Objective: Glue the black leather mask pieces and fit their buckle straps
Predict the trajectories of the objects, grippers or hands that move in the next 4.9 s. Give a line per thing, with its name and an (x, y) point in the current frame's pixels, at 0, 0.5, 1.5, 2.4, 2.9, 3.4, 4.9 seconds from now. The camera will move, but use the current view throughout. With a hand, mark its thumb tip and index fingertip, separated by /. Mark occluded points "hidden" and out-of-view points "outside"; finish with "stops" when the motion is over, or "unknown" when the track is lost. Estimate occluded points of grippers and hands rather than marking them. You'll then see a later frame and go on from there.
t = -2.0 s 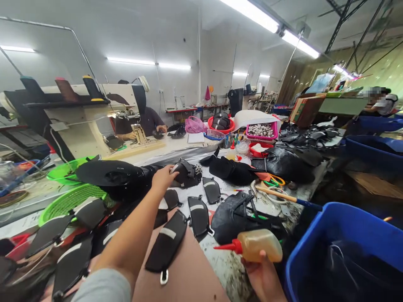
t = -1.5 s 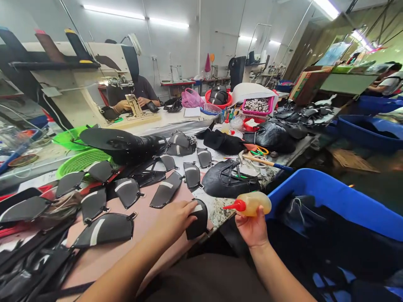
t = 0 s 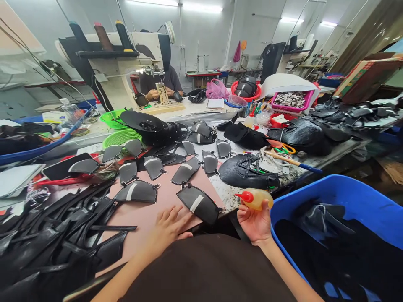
glue bottle with red nozzle: (257, 200) (254, 201) (258, 201) (235, 191) (234, 189) (239, 196) (266, 191)
black leather mask piece: (198, 203) (198, 203) (186, 204) (186, 202) (186, 201) (185, 201) (193, 204)
left hand: (188, 230)/(190, 215) (170, 228)/(165, 220) (193, 216)/(196, 206) (191, 211)/(194, 201) (192, 212)/(193, 202) (192, 211)/(194, 201) (188, 194)/(202, 203)
right hand: (265, 200)/(250, 194) (264, 202)/(249, 195) (261, 202)/(254, 193) (230, 195)/(236, 187) (229, 193)/(235, 184) (235, 200)/(239, 191) (267, 190)/(258, 185)

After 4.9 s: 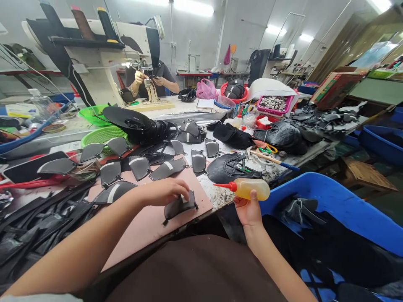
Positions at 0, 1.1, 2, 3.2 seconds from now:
glue bottle with red nozzle: (251, 190) (228, 182) (231, 192) (231, 194)
left hand: (175, 195)/(189, 203) (176, 206)/(185, 210) stops
right hand: (252, 189)/(244, 184) (222, 185)/(230, 176) (226, 195)/(230, 188) (226, 198)/(234, 187)

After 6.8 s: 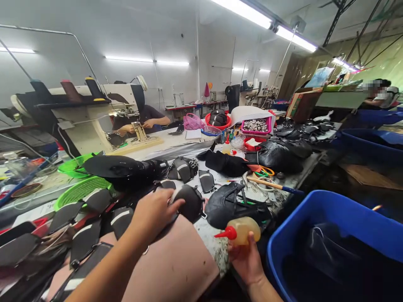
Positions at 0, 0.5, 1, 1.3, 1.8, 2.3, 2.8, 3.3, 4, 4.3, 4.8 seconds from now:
glue bottle with red nozzle: (242, 231) (271, 254) (236, 245) (236, 242) (233, 239) (243, 249) (244, 254) (255, 250) (236, 240) (236, 236) (236, 234)
black leather mask piece: (187, 201) (178, 262) (177, 262) (177, 262) (178, 262) (178, 263) (179, 263) (182, 269) stops
left hand: (180, 202)/(175, 199) (191, 283)/(193, 267) (190, 281)/(192, 269) (190, 282)/(193, 270) (191, 283)/(193, 271) (192, 282)/(194, 269) (192, 282)/(194, 270) (183, 268)/(179, 258) (167, 275)/(187, 280) (173, 283)/(187, 284) (176, 281)/(187, 284)
right hand: (249, 234)/(239, 229) (275, 260)/(264, 244) (231, 255)/(237, 238) (231, 250)/(235, 236) (227, 248)/(231, 231) (237, 258)/(239, 241) (240, 265)/(242, 244) (252, 256)/(248, 238) (231, 250)/(237, 232) (230, 245)/(235, 227) (229, 242)/(235, 226)

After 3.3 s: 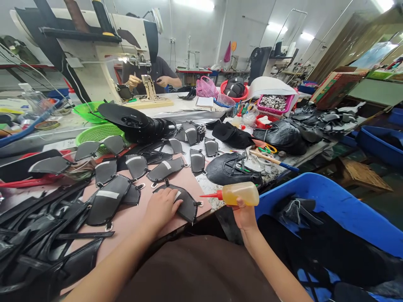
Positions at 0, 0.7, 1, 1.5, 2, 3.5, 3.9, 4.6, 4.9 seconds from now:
glue bottle with red nozzle: (239, 195) (226, 188) (227, 185) (227, 184) (228, 192) (239, 183) (239, 183) (236, 183) (235, 184)
black leather mask piece: (178, 202) (177, 203) (177, 202) (178, 202) (177, 203) (177, 205) (168, 172) stops
left hand: (180, 199)/(177, 194) (167, 201)/(182, 207) (172, 206)/(182, 209) (174, 206)/(182, 209) (174, 206)/(181, 209) (171, 206)/(181, 205) (167, 166)/(168, 161) (188, 133)/(186, 129) (185, 127)/(183, 122)
right hand: (237, 197)/(236, 188) (221, 193)/(227, 183) (220, 189)/(227, 180) (220, 187)/(227, 180) (224, 195)/(227, 187) (238, 182)/(234, 180) (239, 183)/(235, 181) unknown

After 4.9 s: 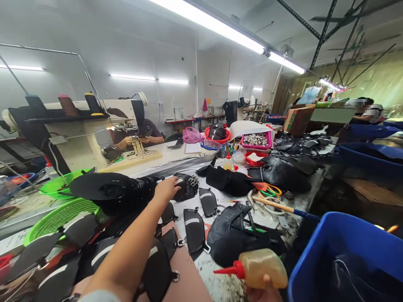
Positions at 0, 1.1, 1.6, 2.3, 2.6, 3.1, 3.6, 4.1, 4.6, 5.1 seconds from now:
glue bottle with red nozzle: (261, 268) outside outside outside outside outside outside outside outside (268, 294)
black leather mask piece: (183, 187) outside outside outside outside outside outside outside outside outside
left hand: (179, 187)/(177, 181) outside outside outside outside outside outside outside outside outside
right hand: (262, 274)/(251, 260) outside/(260, 296) outside/(244, 286) outside/(245, 285) outside outside outside/(248, 288) outside/(246, 290) outside/(272, 292) outside/(260, 276)

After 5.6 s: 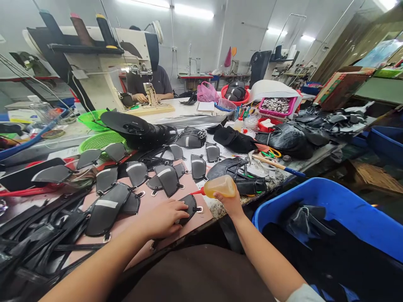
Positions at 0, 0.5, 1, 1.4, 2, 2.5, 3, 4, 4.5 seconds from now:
glue bottle with red nozzle: (220, 187) (220, 187) (227, 194) (228, 200) (228, 204) (224, 194) (237, 191) (245, 195) hidden
black leather mask piece: (178, 214) (178, 213) (179, 213) (178, 213) (178, 214) (178, 214) (176, 217) (161, 128) hidden
left hand: (177, 223)/(189, 220) (179, 224)/(190, 220) (179, 224)/(190, 219) (179, 225)/(191, 220) (179, 224)/(190, 220) (178, 225)/(191, 220) (169, 225)/(183, 222) (171, 136)/(166, 135) (183, 138)/(179, 137)
right hand: (213, 193)/(221, 181) (214, 191)/(222, 180) (223, 198)/(227, 188) (223, 204)/(226, 197) (222, 209)/(229, 198) (218, 199)/(225, 189) (239, 192)/(232, 188) (247, 198)/(241, 194) unknown

